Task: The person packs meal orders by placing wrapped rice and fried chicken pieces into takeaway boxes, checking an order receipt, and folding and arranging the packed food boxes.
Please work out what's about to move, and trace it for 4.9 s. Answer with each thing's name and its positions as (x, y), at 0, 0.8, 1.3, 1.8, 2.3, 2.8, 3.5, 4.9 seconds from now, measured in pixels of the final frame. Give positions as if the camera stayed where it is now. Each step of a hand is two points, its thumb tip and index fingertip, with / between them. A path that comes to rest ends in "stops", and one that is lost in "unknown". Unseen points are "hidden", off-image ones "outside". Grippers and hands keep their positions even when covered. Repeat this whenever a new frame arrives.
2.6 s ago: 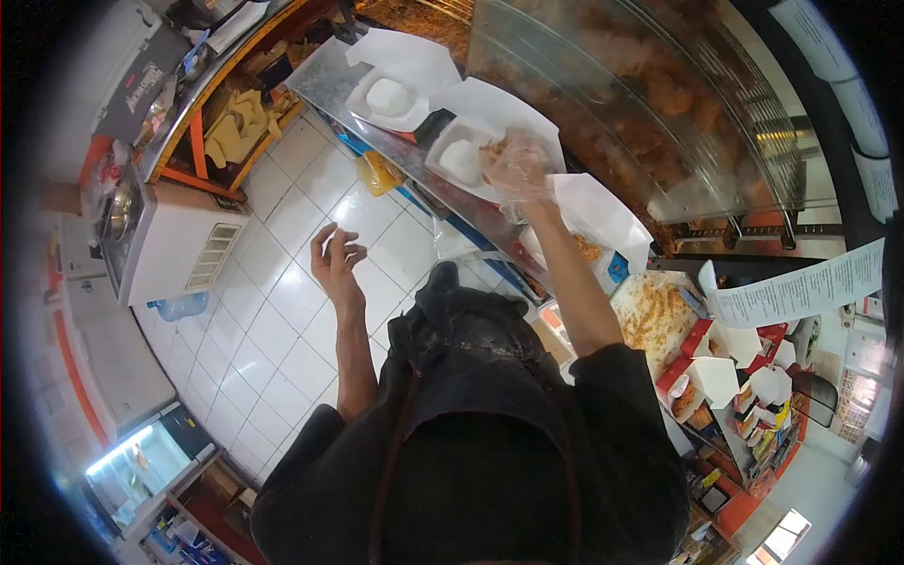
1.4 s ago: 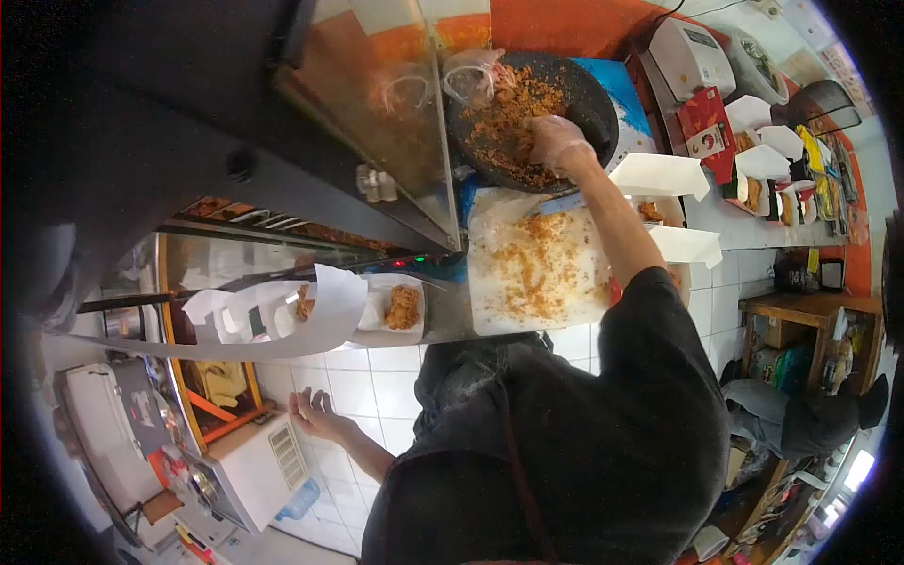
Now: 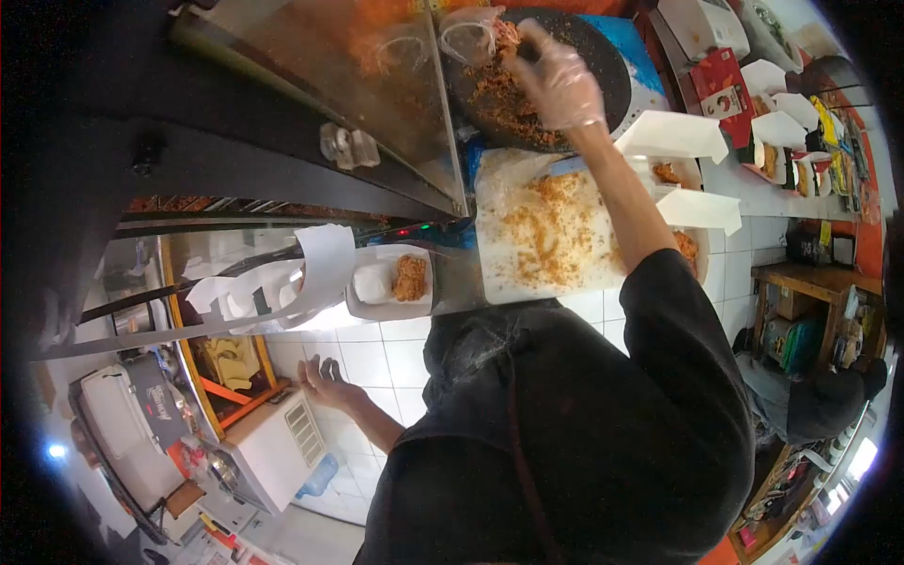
smashed fried chicken piece: hidden (537, 106) (537, 106) (537, 106) (531, 103) (547, 73) (542, 280) (253, 302)
dark stone pestle: (528, 52) (551, 78) (562, 44) (574, 44) (593, 84) stops
left hand: (308, 363)/(300, 360) (316, 389)/(309, 387) (321, 390)/(313, 388) (329, 405)/(321, 403) (326, 405)/(320, 403) (327, 409)/(321, 406) (313, 400)/(308, 396) (284, 462)/(288, 461)
right hand: (519, 79)/(528, 50) (540, 85)/(559, 62) (547, 70)/(561, 37) (562, 55)/(587, 43) (520, 118)/(523, 83) (537, 67)/(538, 65) (586, 257)/(541, 222) (233, 315)/(237, 302)

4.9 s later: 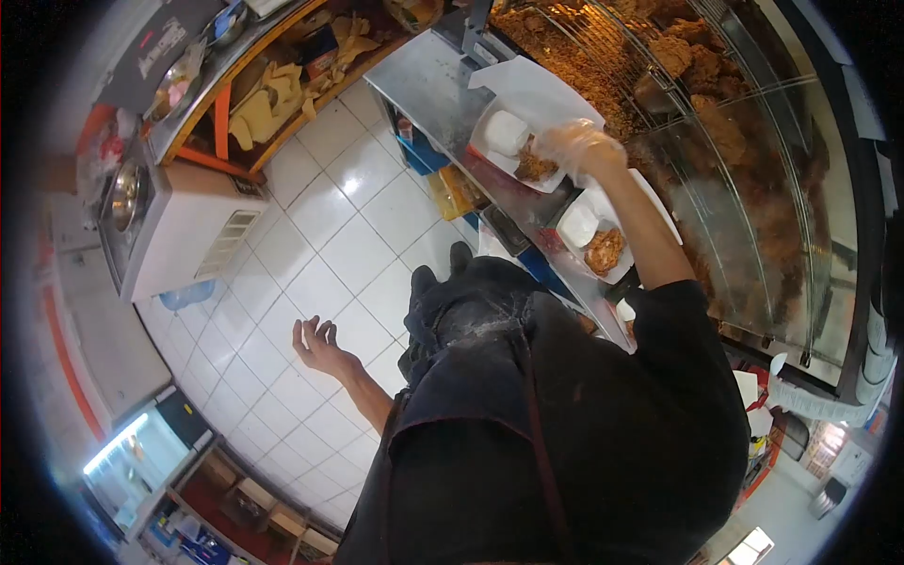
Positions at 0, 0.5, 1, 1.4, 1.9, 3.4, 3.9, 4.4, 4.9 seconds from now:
small portion of crushed fried chicken: hidden hidden hidden hidden hidden (773, 376) (773, 376) (773, 376) (759, 364)
dark stone pestle: (755, 346) (755, 346) (755, 346) (746, 340) (756, 331) (744, 320) (760, 324) (758, 329) (752, 330)
left hand: (305, 325)/(299, 322) (313, 258)/(305, 248) unknown
right hand: (545, 158)/(551, 153) (599, 287)/(594, 267) (696, 389)/(699, 380) (746, 323)/(747, 321) (753, 330)/(757, 328) (744, 319)/(752, 315) (756, 322)/(757, 321) (759, 327)/(760, 325) (742, 334)/(739, 335)

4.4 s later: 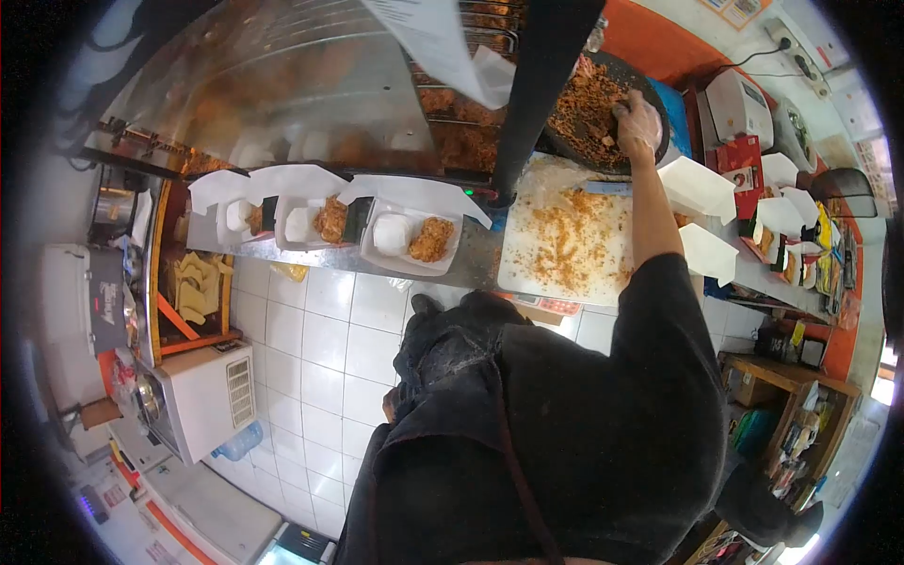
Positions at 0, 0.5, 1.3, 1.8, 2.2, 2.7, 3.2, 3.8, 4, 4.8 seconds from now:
small portion of crushed fried chicken: (605, 134) (606, 137) (214, 220) (249, 213) (260, 206) stops
long printed order receipt: (431, 35) (431, 35) (431, 35) (431, 35) (431, 35) (431, 35) (431, 35) (431, 35) (431, 35) (412, 173)
left hand: (394, 389)/(395, 386) (397, 386)/(394, 378) (340, 383)/(343, 383) (323, 389)/(329, 389) (274, 358)/(279, 356) (201, 255)/(203, 250) (260, 232)/(260, 234) (239, 219)/(238, 217) (238, 210)/(241, 212) (360, 279)/(387, 258)
right hand: (619, 101)/(626, 99) (612, 131)/(617, 136) (231, 214)/(236, 206) (258, 202)/(262, 198) (225, 228)/(230, 218) (302, 272)/(313, 256) (447, 285)/(481, 289) (436, 258)/(466, 256) (443, 261)/(475, 258) (463, 314)/(490, 311)

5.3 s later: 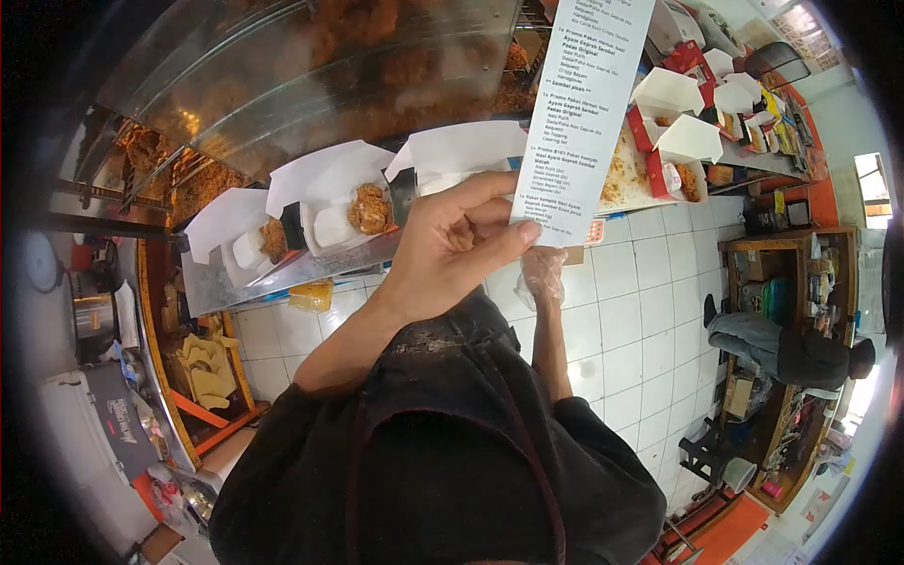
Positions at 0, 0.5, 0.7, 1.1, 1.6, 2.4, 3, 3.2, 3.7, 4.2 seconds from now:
long printed order receipt: (582, 106) (584, 122) (590, 123) (599, 132) (586, 136) (582, 132) stops
left hand: (529, 232)/(543, 185) (532, 250)/(546, 193) (534, 253)/(547, 192) (531, 256)/(545, 191) (528, 263)/(540, 194) (523, 264)/(535, 189) stops
right hand: (529, 240)/(540, 218) (526, 248)/(545, 229) (530, 247)/(547, 230) (531, 243)/(546, 231) (532, 246)/(549, 233) stops

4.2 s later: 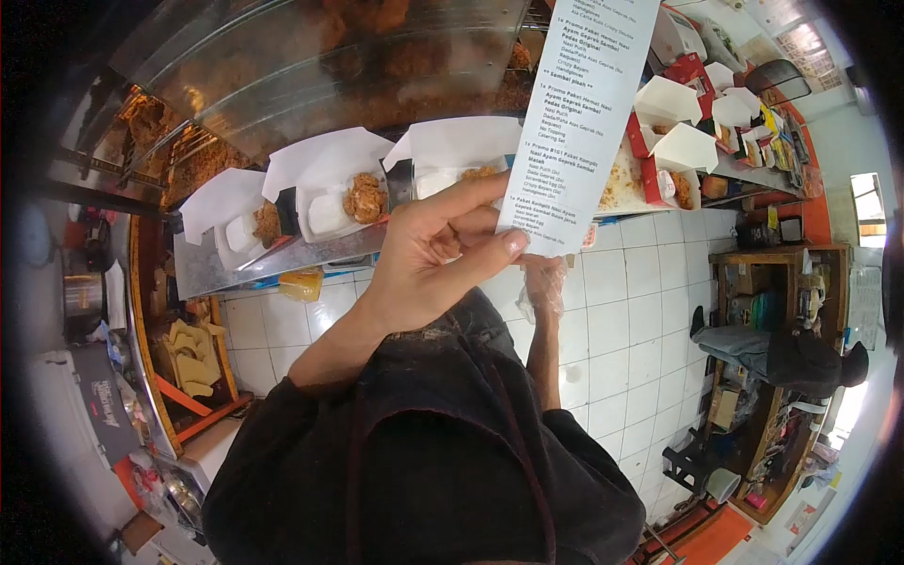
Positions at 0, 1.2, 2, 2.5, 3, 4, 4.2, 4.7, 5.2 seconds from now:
left hand: (514, 243)/(526, 173) (511, 253)/(535, 185) stops

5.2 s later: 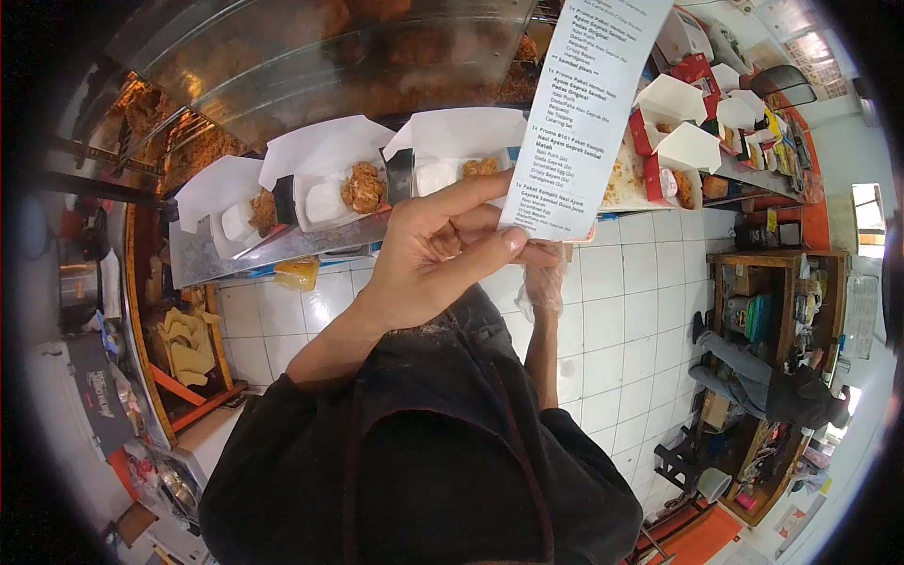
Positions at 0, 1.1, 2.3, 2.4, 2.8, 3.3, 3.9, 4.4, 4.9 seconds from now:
long printed order receipt: (586, 99) (589, 85) outside stops
left hand: (507, 237)/(534, 174) (548, 201)/(566, 156) (346, 276)/(331, 271) (310, 283)/(298, 280) unknown
right hand: (523, 244)/(540, 227) (538, 239)/(554, 225) (500, 195)/(508, 175) (502, 192)/(510, 172) (529, 136)/(548, 117) (390, 207)/(426, 176) (329, 196)/(366, 176) (199, 234)/(217, 191) (173, 348)/(172, 320)

